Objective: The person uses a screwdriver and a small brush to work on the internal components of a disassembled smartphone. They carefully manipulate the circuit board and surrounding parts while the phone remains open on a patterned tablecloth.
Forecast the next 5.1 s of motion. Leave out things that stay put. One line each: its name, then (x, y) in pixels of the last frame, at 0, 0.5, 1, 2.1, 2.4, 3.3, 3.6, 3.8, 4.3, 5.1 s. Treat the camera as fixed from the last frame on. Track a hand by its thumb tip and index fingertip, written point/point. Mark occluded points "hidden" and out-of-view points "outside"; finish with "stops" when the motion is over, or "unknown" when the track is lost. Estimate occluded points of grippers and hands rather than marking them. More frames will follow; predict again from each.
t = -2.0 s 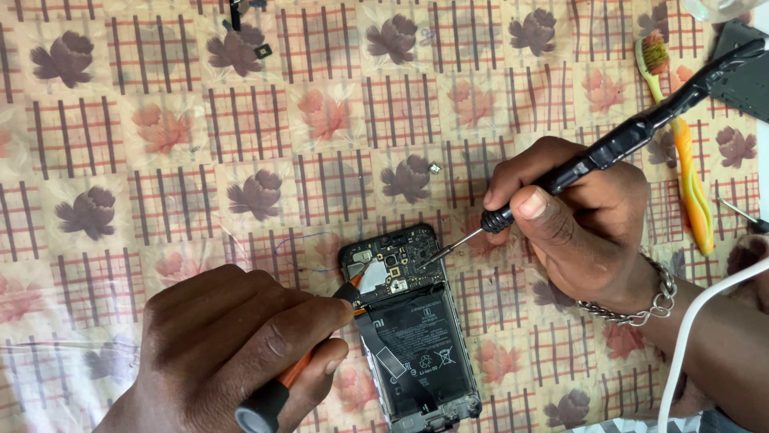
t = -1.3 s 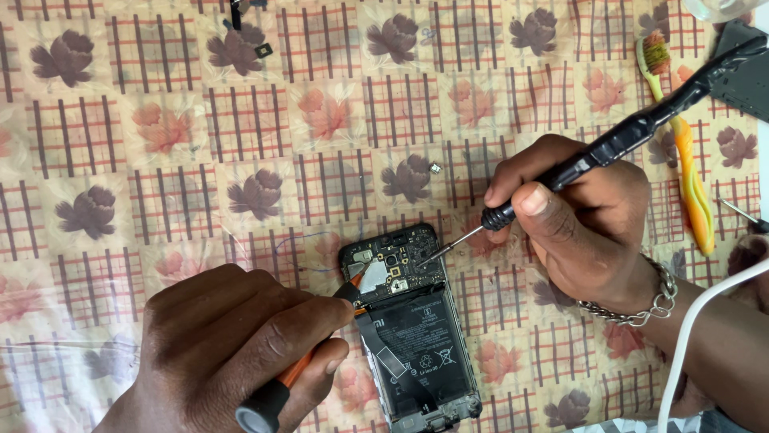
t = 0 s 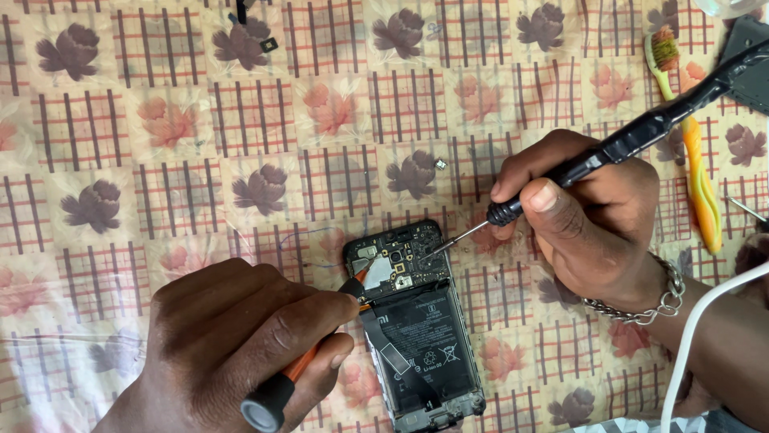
black taped soldering iron: (596, 158) (596, 157) (596, 158) (597, 110) (554, 128) (620, 135) (619, 189) (608, 271) (619, 176) (616, 143)
orange and black screwdriver: (308, 355) (307, 353) (308, 355) (344, 327) (357, 336) (350, 318) (350, 317) (352, 314) (355, 313) (356, 307)
left hand: (348, 336)/(339, 309) (350, 336)/(338, 309) (348, 335)/(336, 308) (353, 318)/(341, 310) (367, 344)/(364, 313) (357, 319)/(358, 280) (361, 319)/(355, 282) (362, 313)/(360, 279) (364, 319)/(361, 280) (368, 326)/(365, 271)
right hand: (539, 193)/(507, 197) (536, 194)/(505, 198) (538, 195)/(505, 199) (581, 148)/(553, 188) (521, 187)/(492, 200) (575, 161)/(530, 166) (551, 209)/(527, 194) (513, 284)/(521, 245) (570, 200)/(529, 183) (597, 159)/(536, 173)

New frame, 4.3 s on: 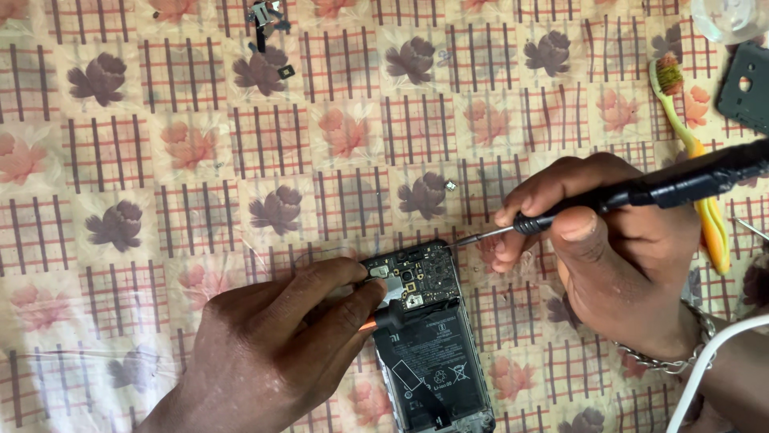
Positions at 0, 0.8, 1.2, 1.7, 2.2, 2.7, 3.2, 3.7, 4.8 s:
black taped soldering iron: (619, 196) (616, 165) (609, 169) (611, 153) (601, 167) (575, 189) (572, 191) stops
orange and black screwdriver: (364, 325) (366, 319) (364, 317) (343, 316) (285, 285) (313, 288) (346, 310) (300, 305) (268, 259)
phone circuit board: (412, 279) (414, 287) (417, 300) (411, 300) (355, 246) (365, 236) (371, 247) (323, 217) (329, 222)
left hand: (372, 331)/(370, 293) (376, 339)/(375, 284) (382, 342)/(374, 282) (371, 320)/(355, 286) (302, 256)/(293, 254) (336, 281)/(321, 263) (339, 301)/(344, 294) (309, 278)/(293, 275) (299, 240)/(275, 230)
right hand: (572, 218)/(533, 201) (598, 179)/(540, 192) (579, 190)/(532, 202) (597, 173)/(533, 197) (574, 194)/(521, 194) (555, 214)/(498, 203) (535, 214)/(494, 207) (533, 212)/(494, 209) (523, 209)/(500, 173)

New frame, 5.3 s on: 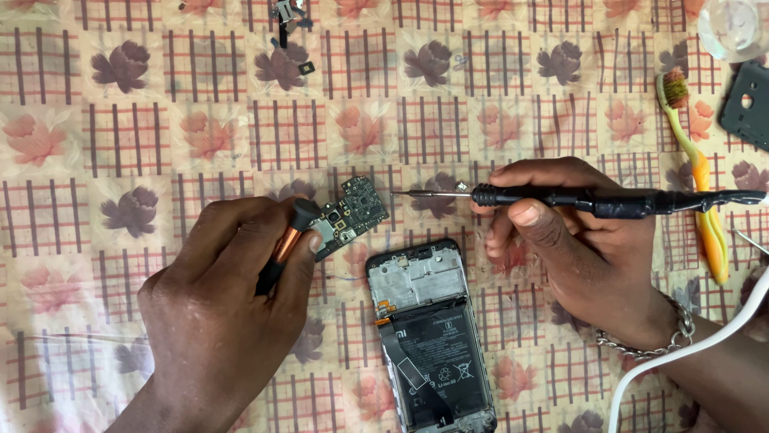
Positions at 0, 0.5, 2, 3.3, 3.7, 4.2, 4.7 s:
black taped soldering iron: (577, 200) (577, 199) (579, 195) (577, 180) (582, 180) (578, 183) (578, 185)
orange and black screwdriver: (285, 245) (292, 246) (298, 253) (298, 256) (302, 257) (306, 260) (312, 266)
phone circuit board: (340, 218) (341, 218) (346, 224) (346, 225) (348, 224) (353, 229) (361, 233)
left hand: (309, 235)/(290, 215) (313, 244)/(294, 222) (319, 250)/(302, 223) (317, 250)/(304, 230) (323, 253)/(307, 231) (328, 256)/(311, 232) (331, 261)/(321, 238)
right hand: (526, 214)/(505, 179) (528, 212)/(506, 180) (527, 205)/(506, 178) (522, 190)/(501, 180) stops

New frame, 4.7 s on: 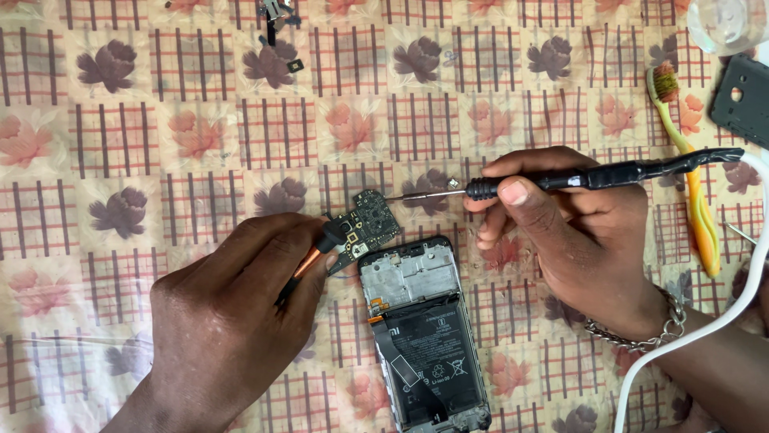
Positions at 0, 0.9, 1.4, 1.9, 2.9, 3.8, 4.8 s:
black taped soldering iron: (570, 179) (607, 198) (603, 208) (601, 192) (565, 214) (596, 226) (596, 219)
orange and black screwdriver: (306, 263) (295, 253) (298, 255) (298, 254) (307, 258) (314, 269) (293, 278)
left hand: (326, 258)/(315, 235) (309, 245)/(298, 225) (314, 246)/(302, 220) (314, 248)/(303, 223) (328, 255)/(315, 226) (340, 273)/(330, 231) (313, 260)/(318, 228)
right hand: (516, 190)/(492, 175) (575, 189)/(537, 195) (574, 206)/(540, 206) (557, 192)/(530, 196) (518, 217)/(488, 191) (548, 215)/(517, 198) (558, 211)/(532, 194)

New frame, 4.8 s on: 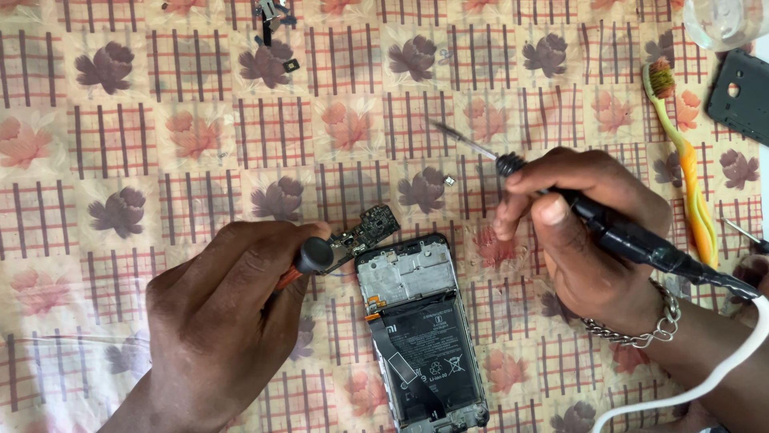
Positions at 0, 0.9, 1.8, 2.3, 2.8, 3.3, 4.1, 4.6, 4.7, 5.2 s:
black taped soldering iron: (592, 215) (570, 238) (466, 256) (459, 259) (463, 260) (467, 259) (586, 192) (597, 152) (598, 153) (600, 180)
orange and black screwdriver: (288, 277) (299, 289) (335, 307) (343, 306) (334, 328) (337, 321) (340, 331) (341, 336) stops
phone circuit board: (353, 239) (381, 266) (402, 267) (404, 271) stops
left hand: (309, 258)/(313, 226) (331, 280)/(339, 248) (344, 303)/(363, 270) (347, 301)/(362, 264) (368, 316)/(361, 277) (350, 314)/(358, 270) (341, 318)/(367, 285) (326, 319)/(370, 287) stops
right hand: (554, 207)/(528, 191) (528, 237)/(497, 215) (445, 258)/(430, 216) (464, 246)/(433, 224) (468, 251)/(438, 229) (477, 250)/(443, 230) (579, 209)/(521, 181) (602, 169)/(535, 213) (597, 176)/(536, 213) (586, 209)/(521, 223)

